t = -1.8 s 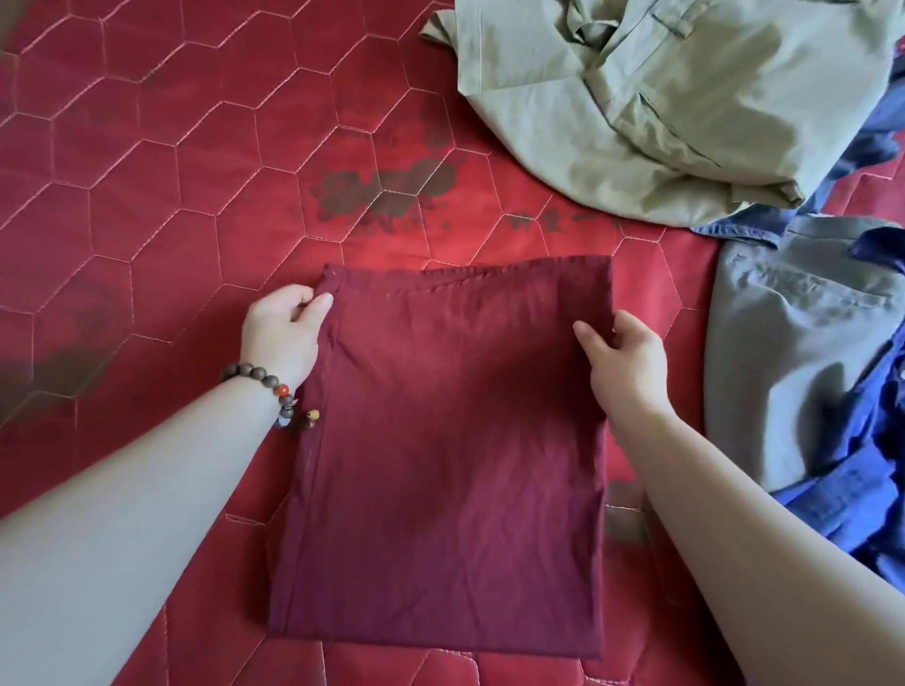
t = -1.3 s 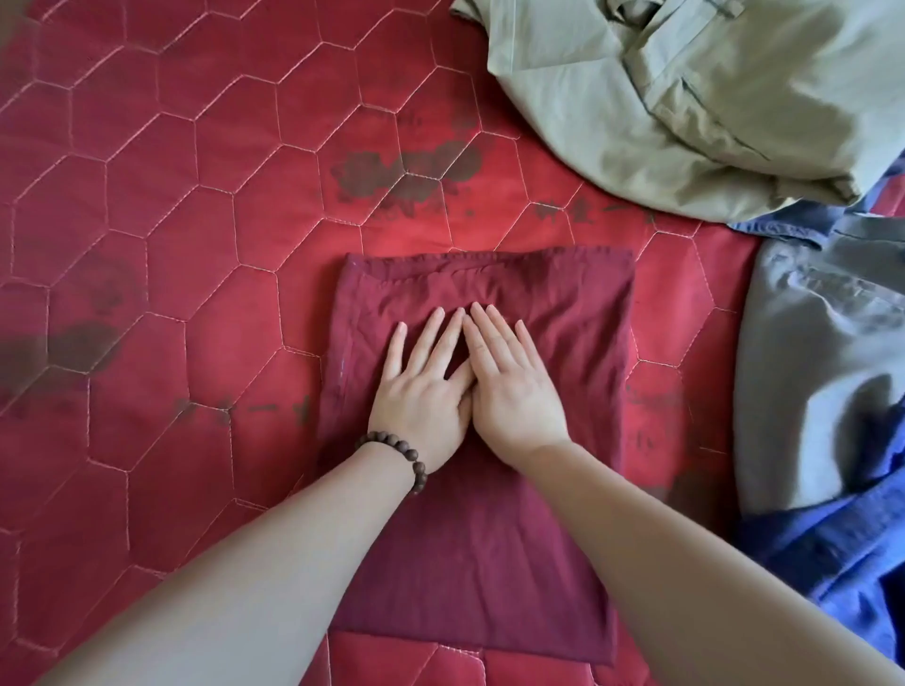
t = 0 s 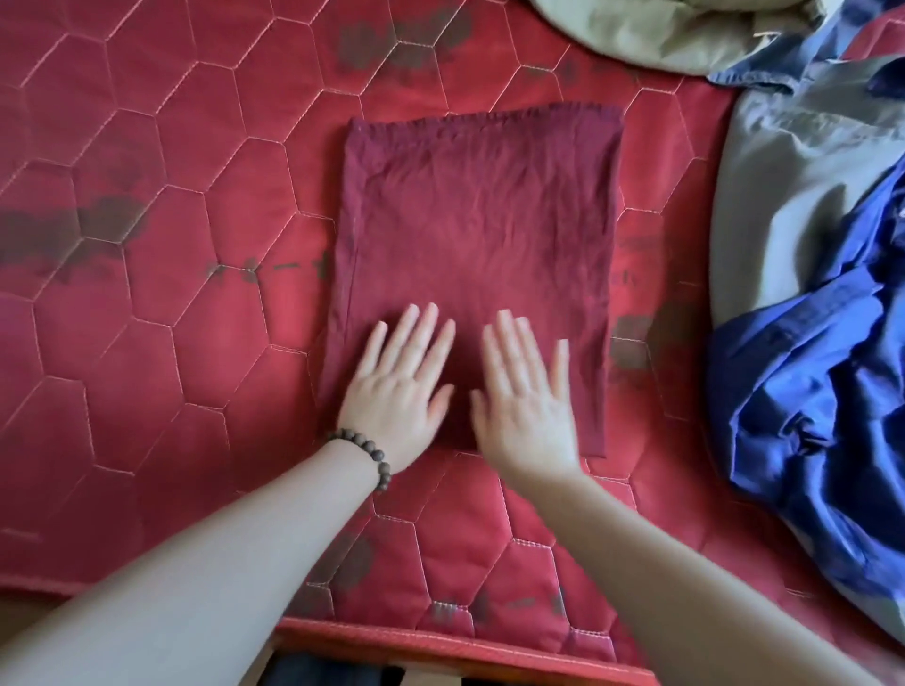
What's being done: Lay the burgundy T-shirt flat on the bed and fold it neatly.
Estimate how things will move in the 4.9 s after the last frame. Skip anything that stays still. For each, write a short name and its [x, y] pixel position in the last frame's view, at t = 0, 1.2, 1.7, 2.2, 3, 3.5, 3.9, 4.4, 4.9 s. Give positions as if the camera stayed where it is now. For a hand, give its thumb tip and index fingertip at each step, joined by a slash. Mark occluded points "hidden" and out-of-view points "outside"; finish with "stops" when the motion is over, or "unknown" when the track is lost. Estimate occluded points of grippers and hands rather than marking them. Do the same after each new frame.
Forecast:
burgundy T-shirt: [474, 276] [493, 334] [511, 359] [650, 48] [458, 319] [451, 357] [476, 342] [523, 285] [535, 287]
left hand: [445, 385]/[441, 326] [559, 296]/[567, 278] [495, 270]/[487, 261] outside [295, 358]/[323, 340] [321, 358]/[261, 334] [341, 297]/[346, 256] [457, 245]/[462, 187] [484, 334]/[485, 268]
right hand: [484, 392]/[494, 331] [599, 336]/[626, 340] [615, 278]/[644, 278] [789, 32]/outside [484, 490]/[483, 467] [500, 281]/[518, 198] [546, 281]/[566, 270] [602, 338]/[637, 342] [639, 384]/[650, 392]

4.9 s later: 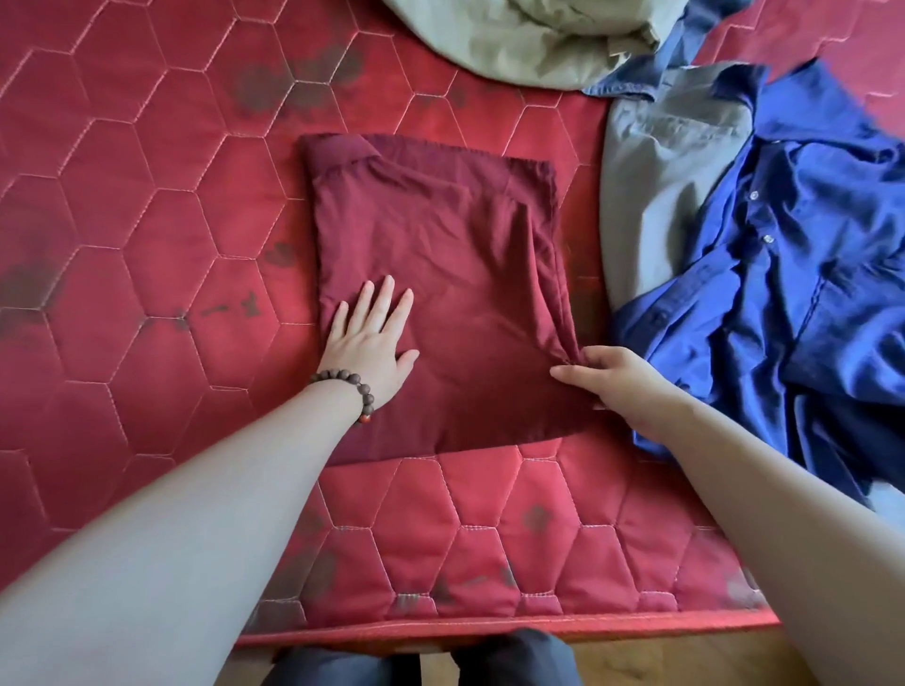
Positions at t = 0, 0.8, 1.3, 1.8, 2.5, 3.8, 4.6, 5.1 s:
burgundy T-shirt: [450, 300] [444, 289] [438, 293] [437, 307] [453, 301] [439, 284] [448, 292] [441, 307]
left hand: [413, 347]/[405, 287] [417, 346]/[404, 293] [390, 250]/[351, 199] [388, 247]/[352, 193] [386, 250]/[351, 193] [401, 383]/[393, 329] [312, 345]/[387, 324] [332, 305]/[325, 339]
right hand: [548, 374]/[557, 380] [448, 394]/[449, 342] [455, 305]/[460, 264] [434, 232]/[436, 191] [499, 200]/[522, 162] [467, 361]/[477, 311] [588, 358]/[516, 321] [523, 318]/[521, 330]

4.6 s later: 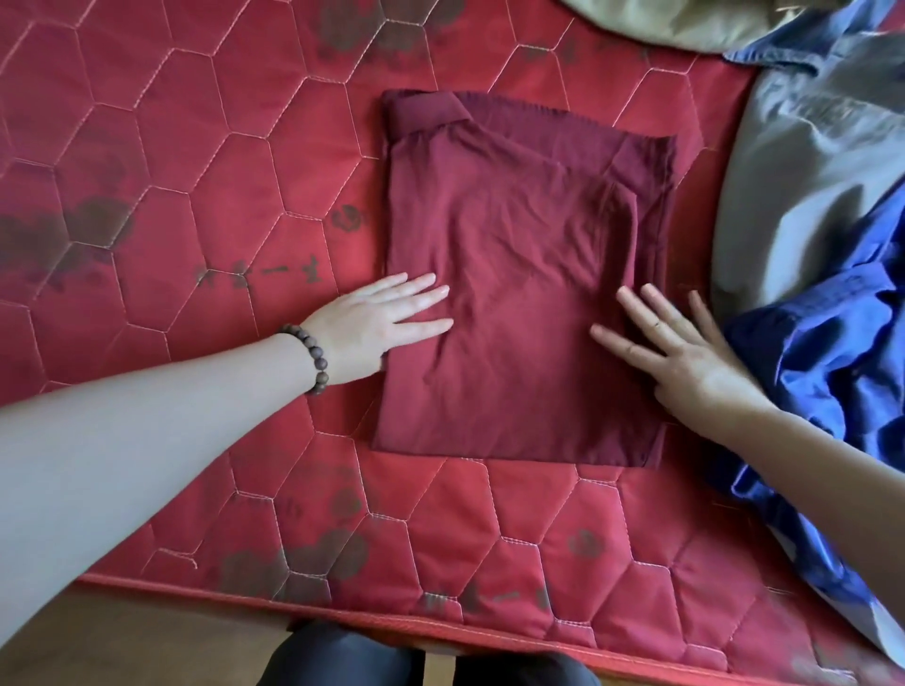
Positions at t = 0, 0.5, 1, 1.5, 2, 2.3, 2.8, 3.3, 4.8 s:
burgundy T-shirt: [523, 283] [508, 306] [497, 314] [484, 309] [489, 307] [492, 309] [487, 320] [493, 310] [231, 364]
left hand: [369, 322]/[451, 309] [396, 282]/[383, 317] [379, 299]/[371, 330] [346, 270]/[347, 288] [353, 259]/[344, 253] [426, 281]/[427, 226] [438, 277]/[429, 216] [417, 264]/[397, 226] outside
right hand: [672, 379]/[595, 326] [605, 323]/[599, 336] [609, 313]/[599, 321] [603, 305]/[621, 333] [615, 311]/[631, 302] [475, 288]/[473, 240] [518, 290]/[534, 235] [583, 282]/[610, 244] [123, 331]/[115, 284]

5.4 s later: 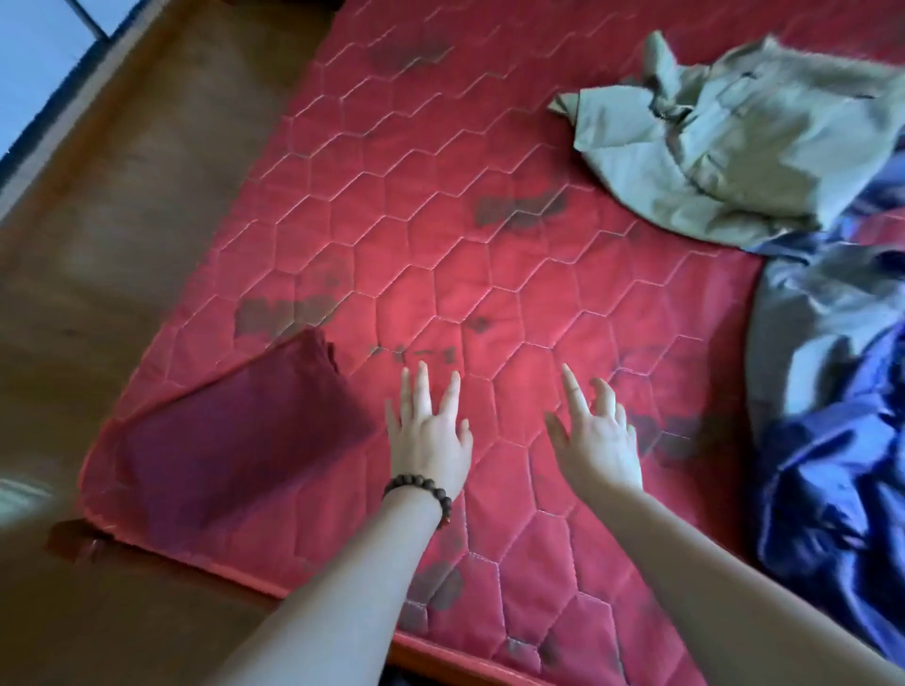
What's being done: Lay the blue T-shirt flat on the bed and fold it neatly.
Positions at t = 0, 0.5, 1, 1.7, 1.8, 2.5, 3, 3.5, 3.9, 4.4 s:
royal blue collared T-shirt: [841, 488] [841, 488] outside hidden hidden hidden hidden hidden hidden hidden
left hand: [462, 418]/[452, 368] [807, 514]/[811, 439] [839, 452]/[814, 461] unknown
right hand: [550, 411]/[568, 363] [811, 531]/[865, 475] [886, 514]/[873, 510] unknown

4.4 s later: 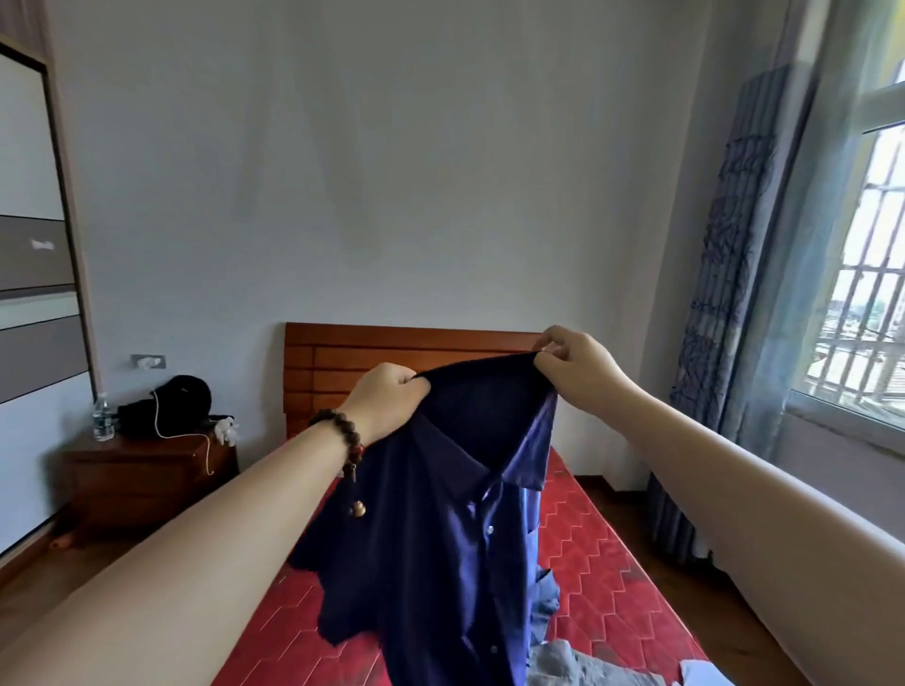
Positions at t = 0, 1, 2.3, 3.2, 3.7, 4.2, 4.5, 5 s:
royal blue collared T-shirt: [445, 530] [488, 533] [459, 568] [493, 569] [516, 554] [473, 571] [475, 574] [514, 562]
left hand: [424, 383]/[404, 400] [429, 355]/[431, 361] [488, 406]/[489, 402] [455, 458]/[458, 467] [466, 464]/[445, 468] [444, 461]/[419, 464] [425, 493]/[411, 503] [433, 580]/[404, 592]
right hand: [540, 359]/[533, 360] [540, 378]/[538, 379] [502, 391]/[490, 367] [510, 367]/[503, 360] [556, 385]/[560, 375] [547, 400]/[535, 399] [534, 391]/[536, 392] [542, 370]/[539, 371]

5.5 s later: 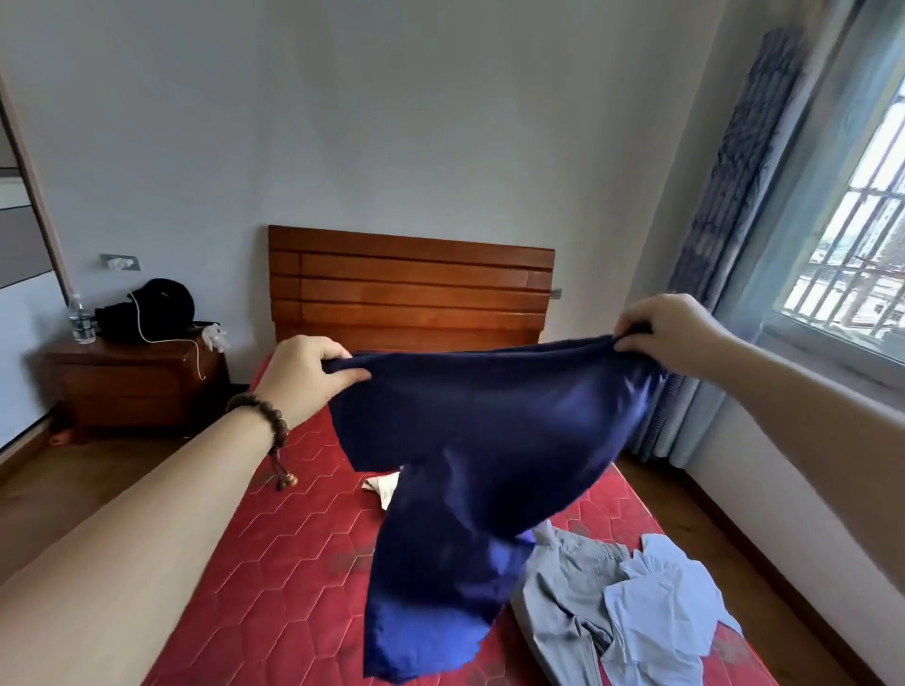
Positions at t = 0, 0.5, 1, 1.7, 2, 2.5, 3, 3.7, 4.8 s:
royal blue collared T-shirt: [474, 474] [432, 563] outside outside outside [419, 685] [414, 683] [399, 636] [410, 682]
left hand: [368, 374]/[356, 374] [291, 437]/[286, 441] outside [295, 680]/[301, 678] [310, 672]/[315, 672] [312, 605]/[313, 605] [371, 620]/[355, 610] [379, 583]/[365, 557] outside
right hand: [620, 341]/[617, 338] [606, 415]/[614, 408] [717, 602]/[730, 604] [530, 564]/[530, 559] [495, 567]/[497, 568] [448, 539]/[449, 535] [416, 587]/[405, 561] [394, 558]/[386, 537] outside/[476, 685]

